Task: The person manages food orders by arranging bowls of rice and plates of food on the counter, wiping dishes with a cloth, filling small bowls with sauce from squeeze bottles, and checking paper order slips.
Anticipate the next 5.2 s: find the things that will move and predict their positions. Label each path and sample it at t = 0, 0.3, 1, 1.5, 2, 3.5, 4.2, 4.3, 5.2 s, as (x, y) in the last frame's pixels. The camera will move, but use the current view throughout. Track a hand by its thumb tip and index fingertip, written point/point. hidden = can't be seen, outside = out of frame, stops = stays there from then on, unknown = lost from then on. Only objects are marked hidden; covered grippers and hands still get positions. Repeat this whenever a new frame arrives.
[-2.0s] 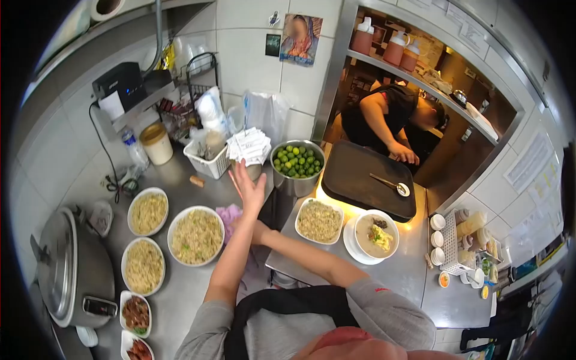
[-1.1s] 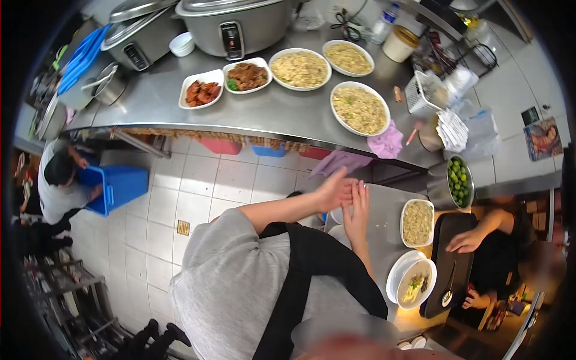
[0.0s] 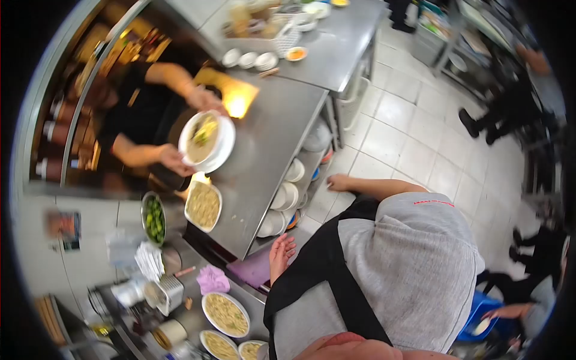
empty white bowl: hidden hidden (341, 96) (341, 96) (335, 97) (278, 105) (197, 111) (197, 111) hidden
left hand: (283, 242)/(286, 234) (311, 195)/(309, 190) (347, 109)/(342, 112) (314, 101)/(308, 100) (319, 105)/(314, 104) (340, 193)/(326, 192) (255, 270)/(266, 267) (246, 269)/(264, 262) (396, 356)/(388, 354)
right hand: (327, 190)/(327, 186) (393, 178)/(394, 176) (390, 150)/(389, 148) (395, 130)/(394, 127) (395, 109)/(393, 106) (285, 93)/(272, 88) (233, 129)/(229, 114) (228, 187)/(218, 176) (296, 327)/(300, 326)

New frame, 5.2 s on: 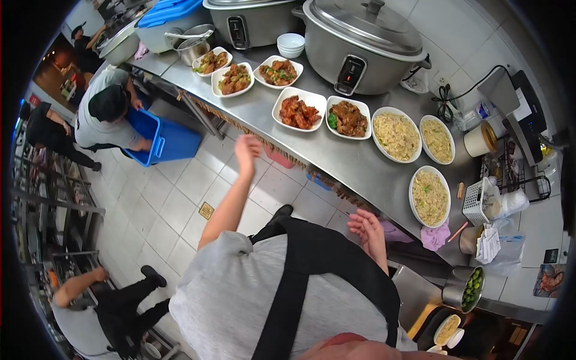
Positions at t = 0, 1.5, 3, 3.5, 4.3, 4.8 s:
purple wiping cloth: (435, 237) (435, 237) (435, 237) (435, 237) (350, 311) (330, 358)
square plate of fried meat with cucumber: (212, 62) (213, 63) (393, 335) (399, 338) stops
square plate of fried meat: (233, 80) (233, 81) outside stops
left hand: (242, 135)/(252, 136) (192, 71)/(186, 71) (392, 319)/(397, 320) (380, 275)/(386, 265) (366, 314)/(363, 309) outside
right hand: (365, 219)/(359, 211) (247, 89)/(249, 85) outside (421, 300)/(424, 297) (376, 334)/(370, 333) outside

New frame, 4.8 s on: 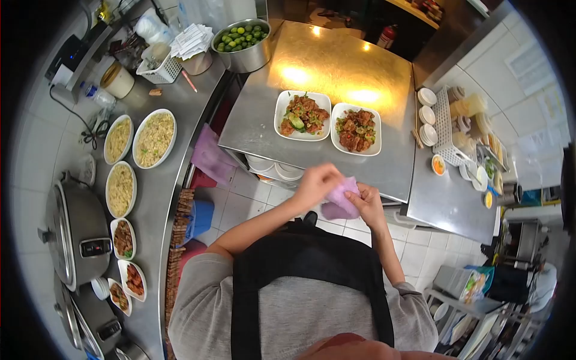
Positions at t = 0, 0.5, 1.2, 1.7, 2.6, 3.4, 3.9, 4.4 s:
purple wiping cloth: (342, 199) (340, 150) (313, 152) (309, 163) (299, 160) (301, 152) (316, 162) (390, 164)
square plate of fried meat with cucumber: (302, 115) (289, 121) (269, 123) (279, 118) (273, 115) (273, 120) (305, 84) (305, 84)
square plate of fried meat: (356, 130) (356, 130) (356, 130) (356, 130) (356, 130) (356, 130) (356, 130) (349, 139)
left hand: (336, 179)/(338, 177) (269, 135)/(273, 137) (245, 117)/(254, 114) (253, 123)/(259, 119) (248, 123)/(253, 119) (251, 104)/(258, 104) (266, 99)/(269, 103) (325, 141)/(330, 131)
right hand: (344, 197)/(342, 187) (346, 106)/(342, 104) (301, 113)/(292, 113) (304, 136)/(302, 128) (291, 129)/(288, 126) (297, 97)/(294, 92) (326, 156)/(324, 147) (393, 118)/(390, 114)

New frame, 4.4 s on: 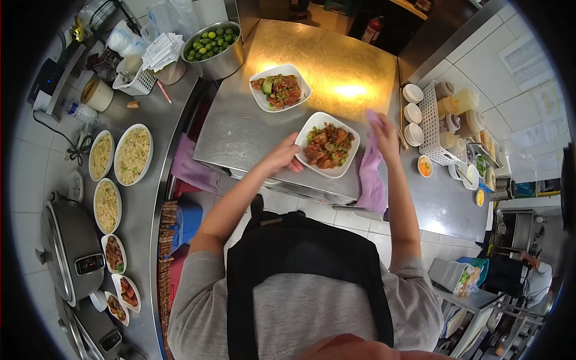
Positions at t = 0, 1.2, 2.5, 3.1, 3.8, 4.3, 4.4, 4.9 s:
purple wiping cloth: (372, 169) (312, 184) (254, 227) (319, 165) (380, 196) (456, 206) stops
square plate of fried meat: (327, 145) (333, 104) stops
square plate of fried meat with scallions: (117, 308) (117, 308) (114, 321) (268, 144) (294, 133) stops
small white sauce cup: hidden hidden hidden hidden hidden (423, 136) (422, 136) (417, 124)
left hand: (299, 150)/(305, 138) (209, 211)/(215, 202) (122, 339)/(120, 332) (249, 171)/(249, 157) (283, 162)/(276, 150) (414, 149)/(419, 135) (420, 147)/(421, 125) (423, 136)/(414, 114)
right hand: (373, 122)/(370, 116) (315, 182)/(317, 169) (263, 219)/(257, 205) (323, 148)/(321, 138) (398, 197)/(395, 181) (445, 202)/(453, 199) (453, 201)/(458, 197) (479, 104)/(479, 92)

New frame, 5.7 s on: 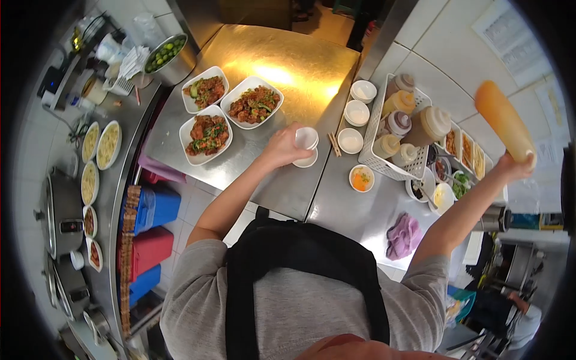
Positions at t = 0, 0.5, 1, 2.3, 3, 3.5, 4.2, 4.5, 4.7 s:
large squeeze bottle of orange sauce: (504, 121) (387, 234) (351, 199) (349, 181) (339, 197) (341, 198) (335, 226) (337, 225) (341, 224)
small white sauce cup: (306, 138) (322, 129) (318, 125) stops
small white sauce cup: (306, 140) (322, 132) (305, 150) stops
small white sauce cup: (305, 157) (292, 179) stops
left hand: (311, 153)/(302, 127) (321, 149)/(316, 116) (287, 197)/(294, 159) unknown
right hand: (530, 149)/(532, 155) (385, 235)/(432, 234) (329, 199)/(369, 171) (327, 175)/(339, 145) (316, 199)/(330, 158) (321, 201)/(331, 157) (314, 229)/(325, 188) (317, 229)/(325, 188) (320, 228)/(327, 187)

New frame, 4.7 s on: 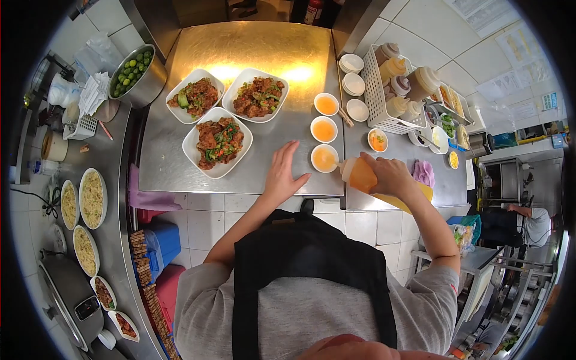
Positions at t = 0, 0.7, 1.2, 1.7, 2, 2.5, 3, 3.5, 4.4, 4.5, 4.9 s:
large squeeze bottle of orange sauce: (385, 183) (382, 187) (487, 72) (413, 58) (413, 58) (413, 58) (413, 58) (413, 58) (413, 58) (413, 58) hidden
left hand: (306, 174)/(297, 143) (339, 172)/(326, 129) (345, 166)/(328, 123) (311, 180)/(284, 158) (308, 181)/(285, 157) (283, 193)/(263, 168) (253, 206)/(235, 183) (259, 202)/(253, 184) (340, 114)/(345, 110) (339, 116)/(345, 111) (347, 112)/(350, 104)
right hand: (373, 191)/(366, 154) (377, 193)/(375, 153) (480, 71)/(503, 75) (416, 75)/(411, 65) (409, 76)/(409, 70) (400, 58)/(395, 54) (335, 103)/(331, 102) (333, 139)/(331, 138) (419, 173)/(422, 173) (401, 166)/(405, 165) (401, 159)/(402, 150)

